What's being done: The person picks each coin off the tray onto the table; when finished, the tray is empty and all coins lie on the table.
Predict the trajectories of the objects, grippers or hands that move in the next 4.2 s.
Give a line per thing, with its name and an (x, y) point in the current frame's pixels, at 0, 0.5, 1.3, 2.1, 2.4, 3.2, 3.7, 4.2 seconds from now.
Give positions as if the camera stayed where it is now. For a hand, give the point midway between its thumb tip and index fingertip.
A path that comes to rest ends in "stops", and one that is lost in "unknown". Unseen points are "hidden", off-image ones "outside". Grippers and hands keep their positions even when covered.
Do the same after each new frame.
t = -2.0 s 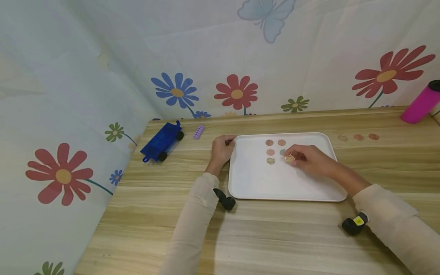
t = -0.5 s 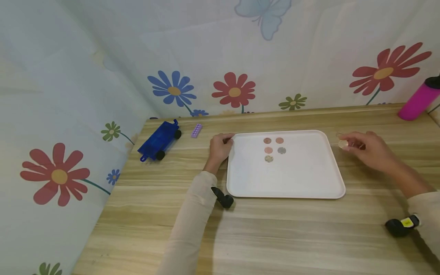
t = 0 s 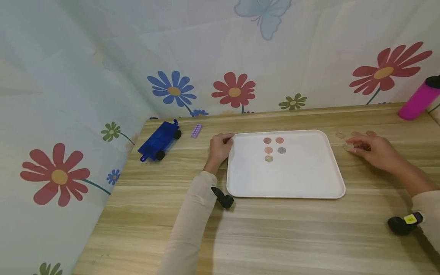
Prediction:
right hand: (340, 144) (338, 146) (337, 146) (324, 143) (307, 144) (278, 148) stops

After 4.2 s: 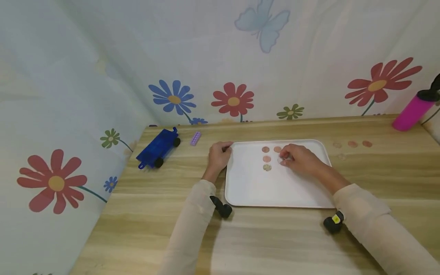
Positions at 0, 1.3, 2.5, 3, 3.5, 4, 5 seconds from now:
silver scalloped coin: (281, 160) (284, 160) (347, 149) (359, 154) (357, 155) (357, 154) hidden
right hand: (276, 159) (278, 161) (338, 149) (349, 152) (349, 152) (348, 152) (322, 151)

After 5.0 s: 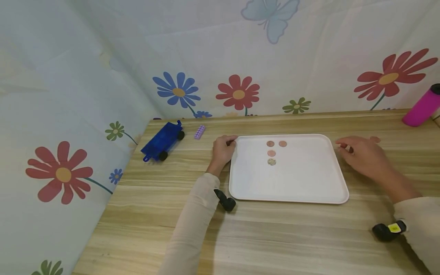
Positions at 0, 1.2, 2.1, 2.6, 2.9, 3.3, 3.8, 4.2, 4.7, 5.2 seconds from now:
copper coin: (283, 144) (283, 144) (284, 147) (288, 152) (292, 152) (307, 150) (346, 140) (374, 143) (382, 149) (380, 149)
right hand: (329, 146) (279, 143) (278, 148) (281, 153) (283, 155) (298, 151) (334, 140) (363, 141) (372, 147) (373, 148)

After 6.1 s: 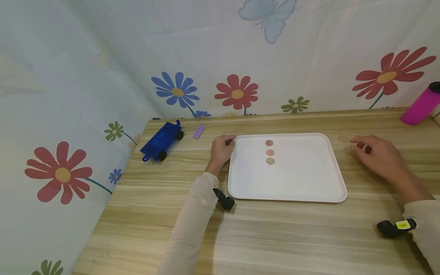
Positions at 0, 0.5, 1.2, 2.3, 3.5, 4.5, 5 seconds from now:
gold scalloped coin: (270, 161) (270, 161) (270, 161) (272, 160) (321, 152) (354, 162) (353, 162)
right hand: (342, 144) (306, 150) (270, 159) (266, 162) (313, 153) (344, 162) (343, 160)

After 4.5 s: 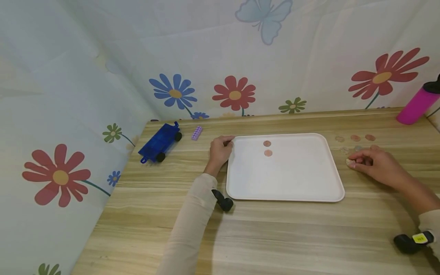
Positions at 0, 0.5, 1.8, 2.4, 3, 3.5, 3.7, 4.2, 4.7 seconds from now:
shiny copper coin: (268, 153) (268, 153) (268, 153) (268, 153) (270, 155) (274, 158) (279, 157) (304, 151) (344, 152)
right hand: (341, 162) (340, 160) (272, 154) (263, 151) (263, 154) (267, 159) (272, 158) (297, 151) (335, 152)

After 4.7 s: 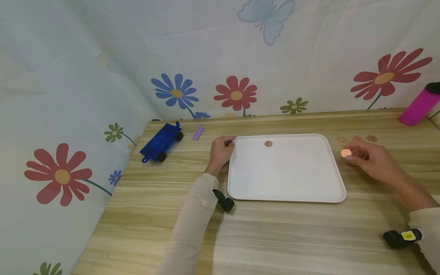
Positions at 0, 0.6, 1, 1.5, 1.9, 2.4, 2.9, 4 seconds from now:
shiny copper coin: (346, 153) (368, 161) stops
right hand: (337, 153) (358, 159) (358, 160) (356, 156) (332, 152) (289, 150) (269, 147) (266, 149)

